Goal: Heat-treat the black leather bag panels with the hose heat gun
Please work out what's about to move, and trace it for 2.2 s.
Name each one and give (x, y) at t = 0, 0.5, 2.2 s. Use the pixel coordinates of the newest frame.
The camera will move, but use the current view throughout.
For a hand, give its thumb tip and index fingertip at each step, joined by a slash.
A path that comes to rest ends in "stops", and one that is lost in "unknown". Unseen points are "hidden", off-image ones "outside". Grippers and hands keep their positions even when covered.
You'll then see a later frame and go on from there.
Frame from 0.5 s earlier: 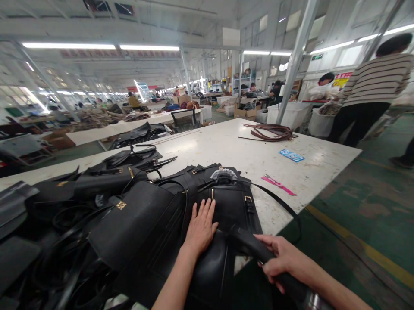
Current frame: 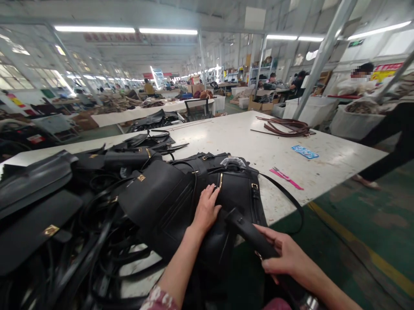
black hose heat gun: (258, 242) (257, 236) (207, 249)
left hand: (219, 206)/(220, 190) (219, 280)/(213, 275) unknown
right hand: (262, 263)/(249, 225) (252, 250)/(250, 218) (212, 281)/(202, 232)

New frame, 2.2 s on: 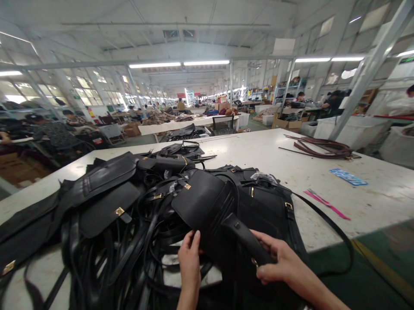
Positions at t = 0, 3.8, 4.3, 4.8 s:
black hose heat gun: (252, 246) (246, 232) (258, 228) (246, 240)
right hand: (261, 275)/(245, 231) (248, 248)/(237, 221) (262, 240)/(248, 217) (245, 256)/(238, 222)

